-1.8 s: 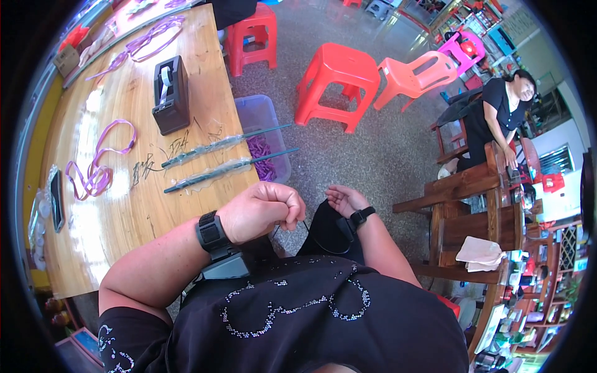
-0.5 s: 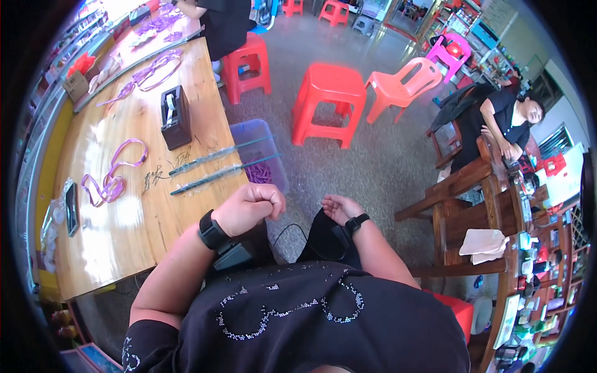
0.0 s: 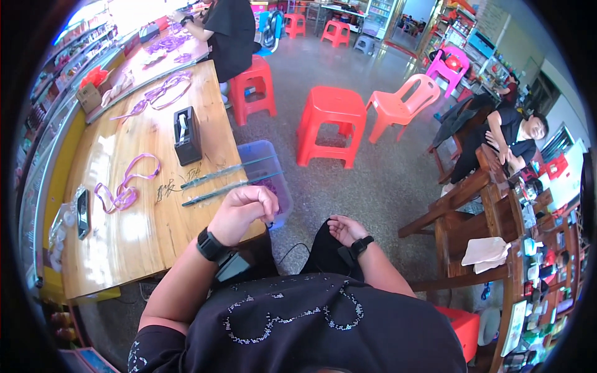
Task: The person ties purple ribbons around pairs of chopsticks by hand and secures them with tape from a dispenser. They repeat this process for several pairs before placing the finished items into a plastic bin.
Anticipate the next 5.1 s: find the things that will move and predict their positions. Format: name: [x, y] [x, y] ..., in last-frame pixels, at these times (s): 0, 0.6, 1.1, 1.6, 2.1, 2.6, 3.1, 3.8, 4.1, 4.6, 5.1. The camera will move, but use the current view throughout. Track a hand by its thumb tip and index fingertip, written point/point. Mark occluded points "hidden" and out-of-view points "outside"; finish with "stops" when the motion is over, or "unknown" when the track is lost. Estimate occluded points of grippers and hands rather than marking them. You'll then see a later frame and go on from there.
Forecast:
purple ribbon: [116, 199] [116, 199] [116, 199] [116, 199] [116, 199] [115, 198] [157, 138] [321, 198] [313, 170] [272, 160] [267, 164]
left hand: [266, 211]/[266, 215] [268, 220]/[173, 40] [241, 128]/[196, 23] unknown
right hand: [340, 216]/[333, 217] [339, 216]/[332, 217] [341, 218]/[334, 218] [339, 220]/[333, 221] [342, 215]/[334, 216] [341, 216]/[334, 217] [344, 214]/[337, 215] [333, 182]/[325, 186] [318, 163]/[317, 167] [278, 146]/[278, 151] [270, 168]/[267, 172]

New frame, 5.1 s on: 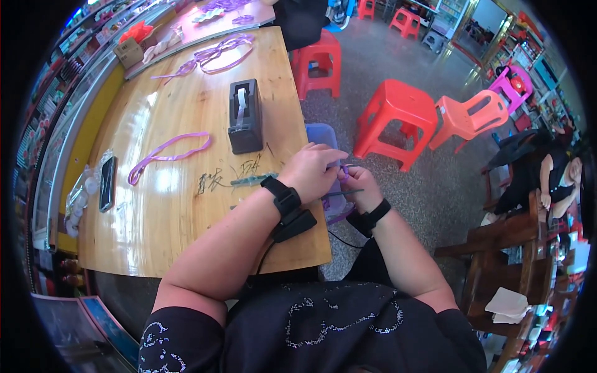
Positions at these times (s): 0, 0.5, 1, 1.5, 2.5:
purple ribbon: [343, 174] [341, 187] [344, 175] [346, 195] [341, 187]
left hand: [335, 166]/[343, 154] [333, 170]/[341, 164] [335, 172]/[344, 167] [332, 169]/[340, 163] [339, 167]/[340, 163]
right hand: [340, 173]/[335, 176] [350, 194]/[347, 190] [342, 179]/[341, 174] [349, 187]/[345, 190] [345, 195]/[334, 197]

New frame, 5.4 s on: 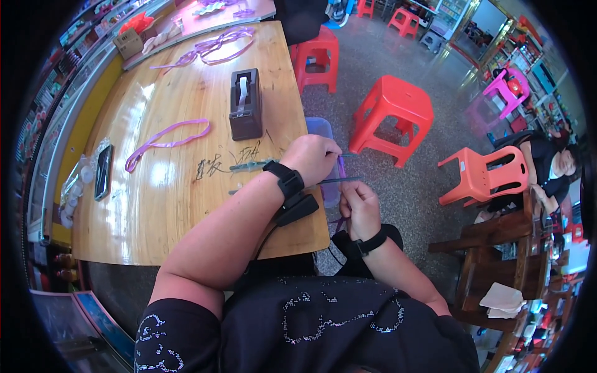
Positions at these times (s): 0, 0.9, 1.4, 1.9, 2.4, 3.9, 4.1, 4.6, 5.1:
purple ribbon: [341, 173] [360, 181] [344, 152] [345, 148] [345, 153] [343, 168] stops
left hand: [333, 153]/[337, 151] [351, 182]/[355, 178] [341, 134]/[344, 141] [347, 134]/[350, 137] [347, 134]/[351, 134] [330, 154]/[337, 153] stops
right hand: [345, 184]/[341, 189] [371, 179]/[366, 186] [362, 163]/[359, 159] [340, 173]/[343, 165] [347, 163]/[345, 147] [339, 149]/[339, 151] [348, 150]/[343, 149] [341, 169]/[333, 166] [344, 182]/[335, 189]

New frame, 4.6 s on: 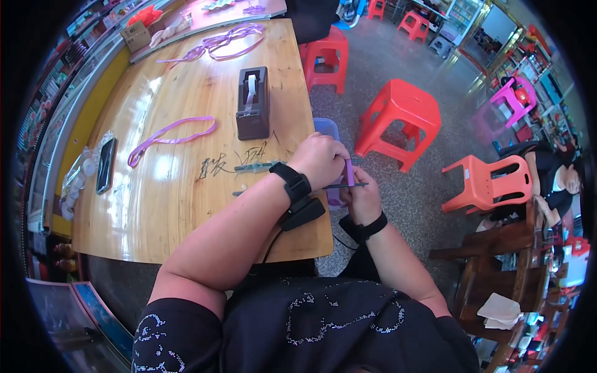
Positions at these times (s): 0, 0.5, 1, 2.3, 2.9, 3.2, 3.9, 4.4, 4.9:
purple ribbon: [350, 173] [350, 174] [350, 173] [351, 160] [352, 173] stops
left hand: [338, 157]/[343, 158] [336, 160]/[346, 159] [337, 160]/[346, 159] [340, 143]/[337, 145] [339, 159]/[347, 158] stops
right hand: [347, 173]/[339, 170] [350, 187]/[341, 193] [354, 190]/[345, 199] [348, 148]/[348, 150] [359, 146]/[354, 147] [355, 165]/[347, 155] [346, 172]/[342, 171] [352, 189]/[345, 192] [353, 184]/[351, 181]

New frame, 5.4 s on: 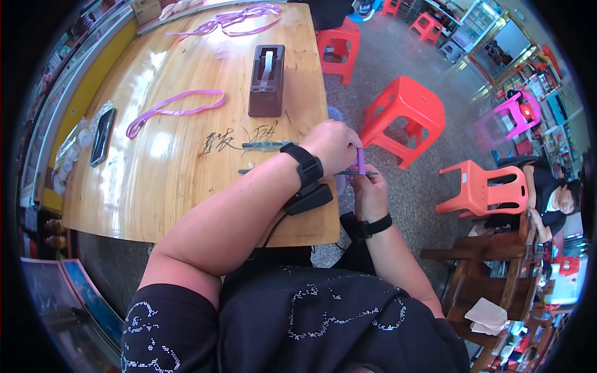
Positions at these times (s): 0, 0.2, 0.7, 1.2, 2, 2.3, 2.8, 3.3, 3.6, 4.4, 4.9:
right hand: [357, 171]/[355, 168] [359, 171]/[358, 167] [355, 168]/[355, 163] [354, 167]/[353, 162] [357, 171]/[358, 164] [358, 166]/[356, 161] [358, 165]/[357, 161] [358, 167]/[358, 164] [358, 171]/[358, 166] [365, 168]/[363, 160] [368, 179]/[368, 159]

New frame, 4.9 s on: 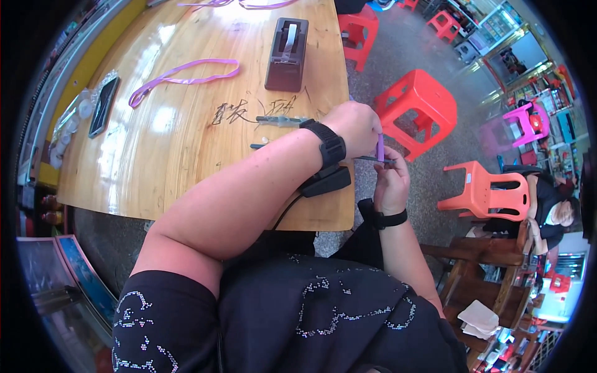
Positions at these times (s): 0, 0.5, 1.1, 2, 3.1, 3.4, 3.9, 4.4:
purple ribbon: [381, 148] [380, 148] [380, 148] [378, 149] [379, 149] [380, 149] [380, 153] [384, 165]
left hand: [369, 132]/[375, 133] [370, 133]/[376, 134] [369, 134]/[375, 136] [369, 132]/[374, 132] [372, 159]/[372, 161] [383, 194]/[389, 184] [386, 187]/[389, 171] [391, 189]/[389, 171]
right hand: [382, 167]/[384, 147] [378, 147]/[379, 139] [370, 145]/[369, 140] [376, 164]/[373, 164] [381, 169]/[379, 170] [383, 169]/[380, 170] [403, 169]/[397, 166] [321, 53]/[317, 56]

